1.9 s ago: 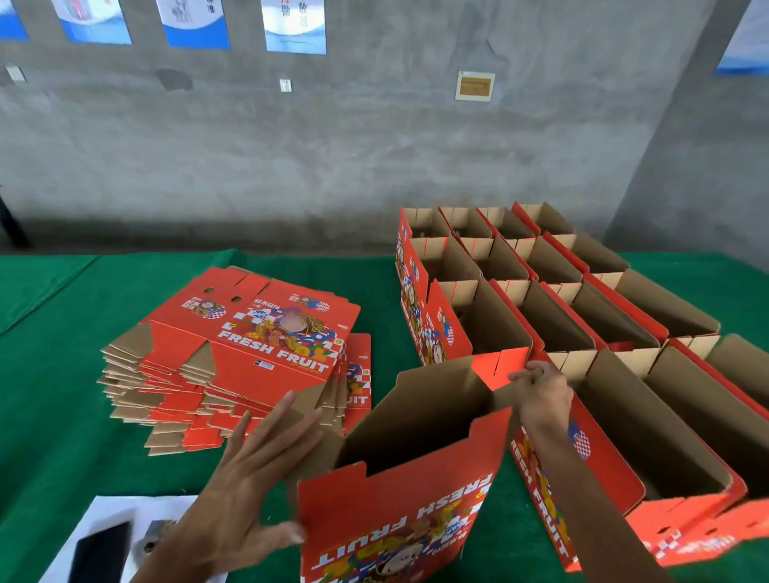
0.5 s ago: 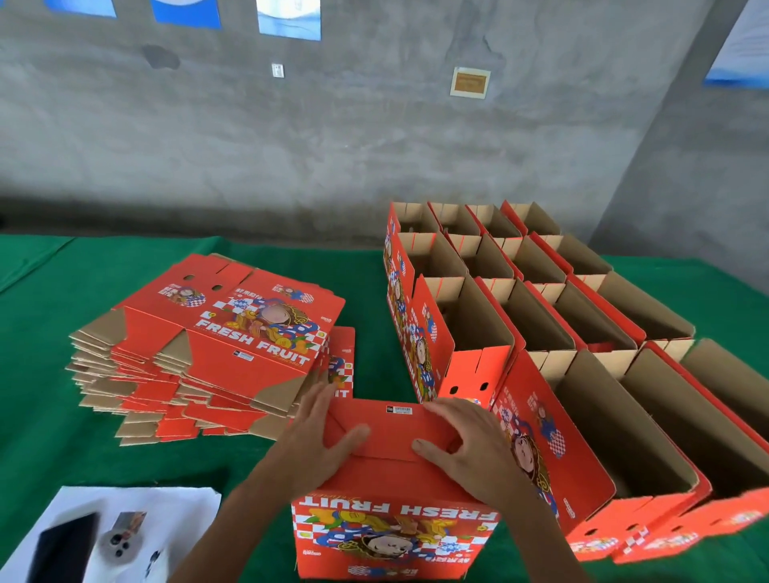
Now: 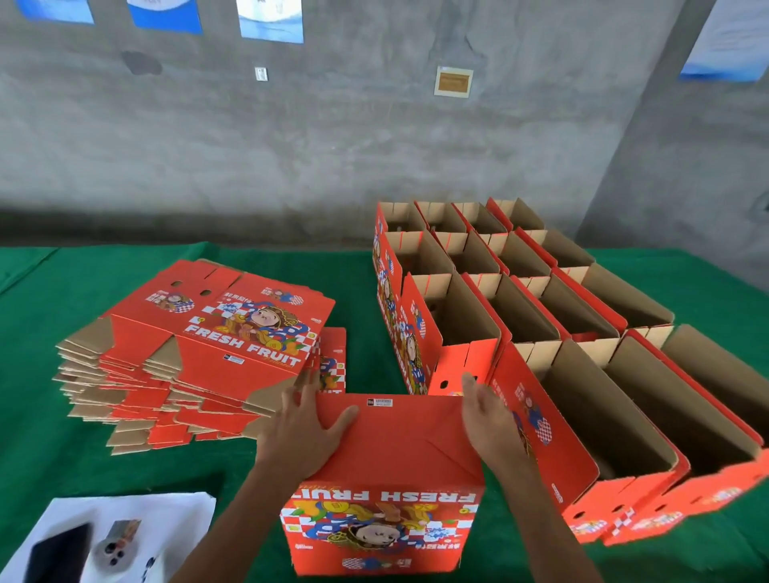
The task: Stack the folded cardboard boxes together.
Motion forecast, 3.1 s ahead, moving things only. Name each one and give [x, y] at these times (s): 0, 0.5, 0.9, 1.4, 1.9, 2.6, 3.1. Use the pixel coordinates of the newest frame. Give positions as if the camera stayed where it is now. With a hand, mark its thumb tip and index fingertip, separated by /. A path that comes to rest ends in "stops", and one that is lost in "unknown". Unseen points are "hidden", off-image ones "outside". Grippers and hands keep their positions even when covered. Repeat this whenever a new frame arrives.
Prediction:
red fresh fruit cardboard box: [384, 483] [355, 483] [343, 485] [456, 487] [512, 503] [497, 433] [502, 434]
left hand: [354, 403]/[315, 386] [317, 413]/[287, 406] [266, 408]/[263, 424] [424, 443]/[412, 414] [526, 582]/[477, 492] [505, 507]/[464, 444] [281, 416]/[276, 400]
right hand: [467, 371]/[459, 399] [453, 430]/[446, 459] [448, 426]/[443, 447] [463, 572]/[463, 523] outside [503, 529]/[499, 535] [345, 417]/[351, 408]

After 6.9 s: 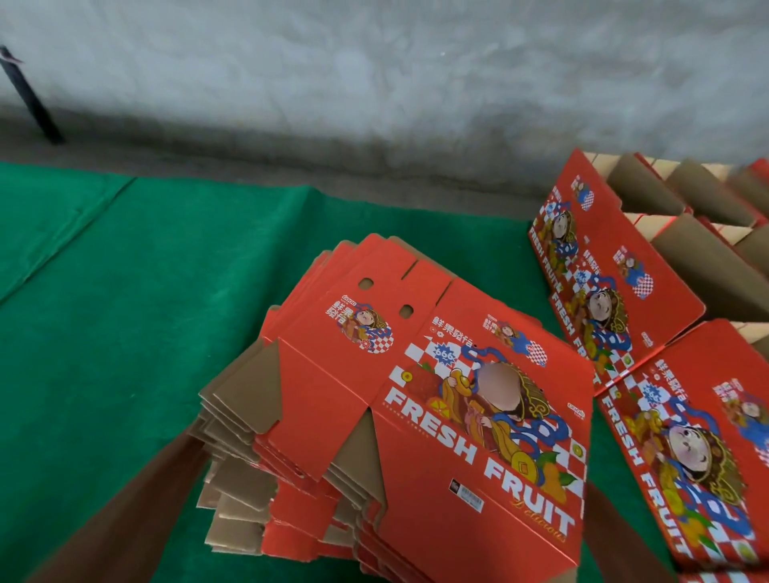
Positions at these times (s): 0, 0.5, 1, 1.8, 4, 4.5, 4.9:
red fresh fruit cardboard box: hidden hidden [357, 395] [529, 445] hidden outside outside
stack of flat red cardboard boxes: hidden hidden [309, 438] [340, 551] stops

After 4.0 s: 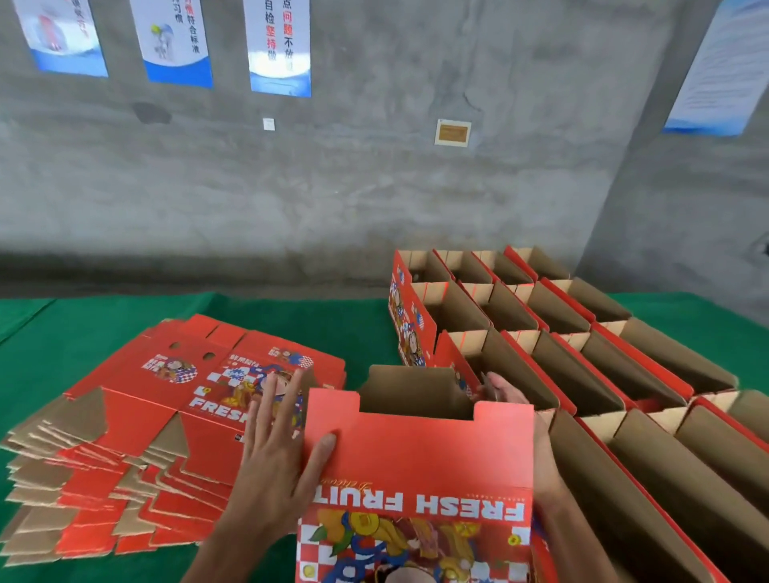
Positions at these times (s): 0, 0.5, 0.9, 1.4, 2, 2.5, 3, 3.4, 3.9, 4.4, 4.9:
red fresh fruit cardboard box: hidden [403, 490] [401, 484] [410, 481] [416, 481] [421, 502] [405, 529] [388, 554] [429, 448] [483, 432] [444, 358]

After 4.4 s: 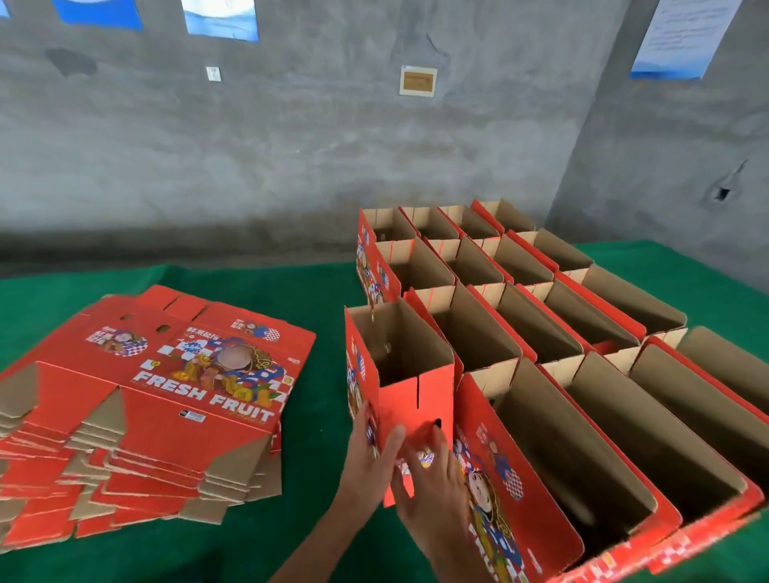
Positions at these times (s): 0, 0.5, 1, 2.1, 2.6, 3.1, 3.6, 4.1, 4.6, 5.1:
red fresh fruit cardboard box: [400, 391] [384, 335] [346, 307] stops
red fresh fruit cardboard box: [178, 373] [178, 373] [188, 374] [259, 368] [289, 383] [315, 451] [327, 509] [314, 488] [318, 481] [312, 484]
left hand: [406, 425]/[380, 397] [370, 390]/[357, 363] [226, 412]/[186, 381] [138, 494]/[145, 428] [145, 471]/[165, 473] [120, 456]/[138, 421] [178, 479]/[129, 448] [232, 470]/[162, 424] [214, 510]/[257, 437] [246, 492]/[247, 437]
right hand: [386, 489]/[395, 447] [376, 430]/[381, 392] [287, 380]/[294, 404] [344, 310]/[356, 305] [448, 315]/[408, 338] [484, 413]/[485, 428] [464, 433]/[462, 429] [445, 402]/[453, 385] [356, 425]/[360, 389] [334, 416]/[335, 352]

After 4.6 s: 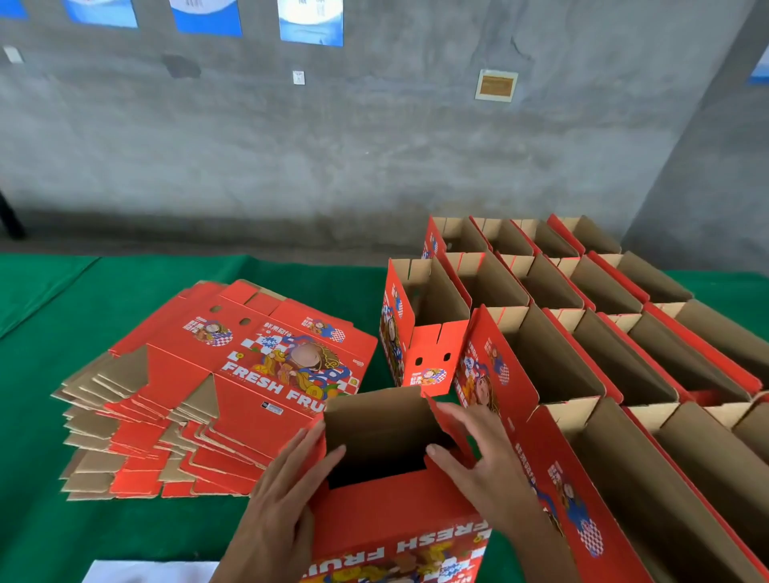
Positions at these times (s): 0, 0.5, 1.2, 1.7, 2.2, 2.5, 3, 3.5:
red fresh fruit cardboard box: [396, 499] [388, 498] [387, 531] [384, 530] [445, 483] [476, 465] [442, 420] [437, 375]
left hand: [296, 507]/[338, 443] [324, 494]/[328, 440] [365, 472]/[327, 428] [354, 448]/[318, 443] [390, 436]/[381, 463] [443, 423]/[460, 433] [445, 444]/[422, 417] [424, 374]/[420, 356]
right hand: [432, 446]/[437, 410] [406, 431]/[412, 366] [403, 460]/[418, 422] [468, 499]/[477, 532] [530, 401]/[508, 400] [471, 512]/[457, 460] [450, 523]/[442, 484] [438, 460]/[430, 427]

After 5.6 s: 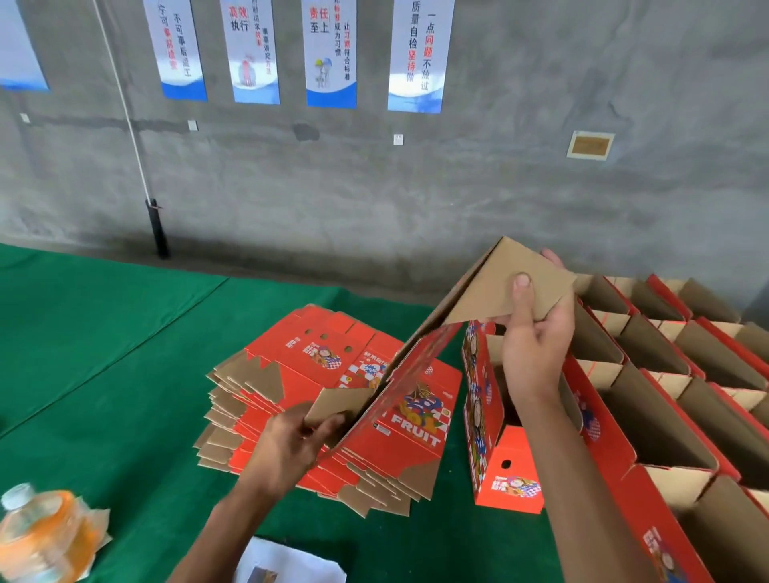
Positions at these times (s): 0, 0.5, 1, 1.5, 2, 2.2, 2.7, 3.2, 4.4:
red fresh fruit cardboard box: [427, 343] [426, 432] [449, 524] [449, 534] [426, 543] [425, 543] [419, 559] [416, 568] outside
left hand: [340, 422]/[340, 419] [265, 353]/[253, 311] [318, 413]/[320, 390] [376, 481]/[352, 410] [362, 504]/[362, 422] [378, 501]/[379, 428] [375, 521]/[371, 437] [399, 535]/[377, 473] [427, 490]/[409, 509]
right hand: [527, 279]/[546, 253] [522, 339]/[517, 332] [478, 438]/[464, 444] [511, 470]/[473, 426] [541, 471]/[513, 457] [533, 453]/[497, 441] [461, 511]/[471, 429] [434, 532]/[433, 484] [585, 520]/[568, 557]

